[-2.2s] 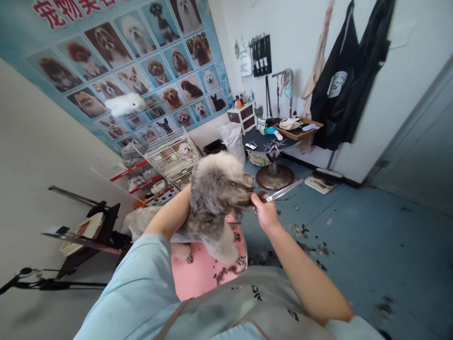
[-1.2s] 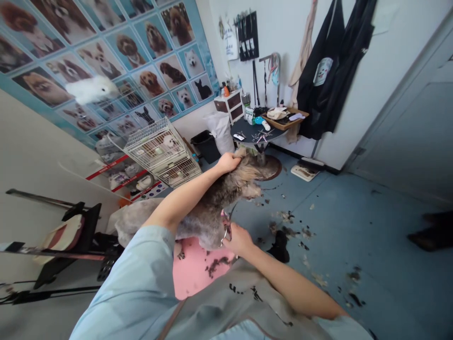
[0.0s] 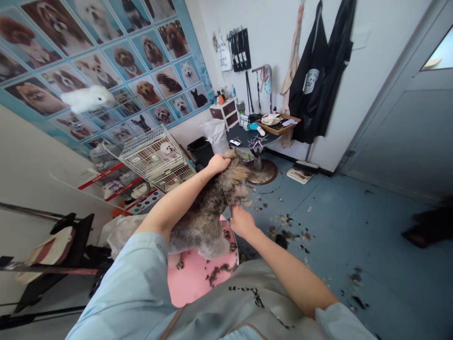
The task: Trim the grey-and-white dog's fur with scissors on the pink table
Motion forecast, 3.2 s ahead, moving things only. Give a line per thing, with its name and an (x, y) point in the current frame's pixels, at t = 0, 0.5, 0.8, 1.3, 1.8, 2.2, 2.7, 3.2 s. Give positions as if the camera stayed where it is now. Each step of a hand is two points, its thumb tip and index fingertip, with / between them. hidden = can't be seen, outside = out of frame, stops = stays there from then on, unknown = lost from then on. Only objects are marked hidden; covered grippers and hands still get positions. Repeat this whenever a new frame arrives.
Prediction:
silver grooming scissors: (230, 209) (229, 207) (236, 207) (237, 202) (234, 196) (228, 210) (229, 207) (228, 223)
right hand: (232, 219)/(233, 212) (232, 219)/(235, 212) (244, 222)/(241, 218) (245, 219)/(243, 210) (244, 214)/(240, 209) (232, 225)/(232, 218) (233, 227)/(234, 220) (233, 232)/(230, 228)

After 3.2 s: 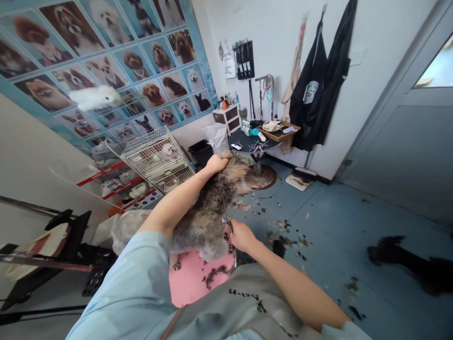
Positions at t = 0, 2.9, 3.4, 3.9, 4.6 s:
silver grooming scissors: (228, 223) (233, 204) (236, 206) (235, 204) (237, 201)
right hand: (233, 232)/(230, 228) (236, 218)/(235, 209) (236, 223)/(238, 211) (241, 216)/(238, 209) (241, 215)/(238, 209)

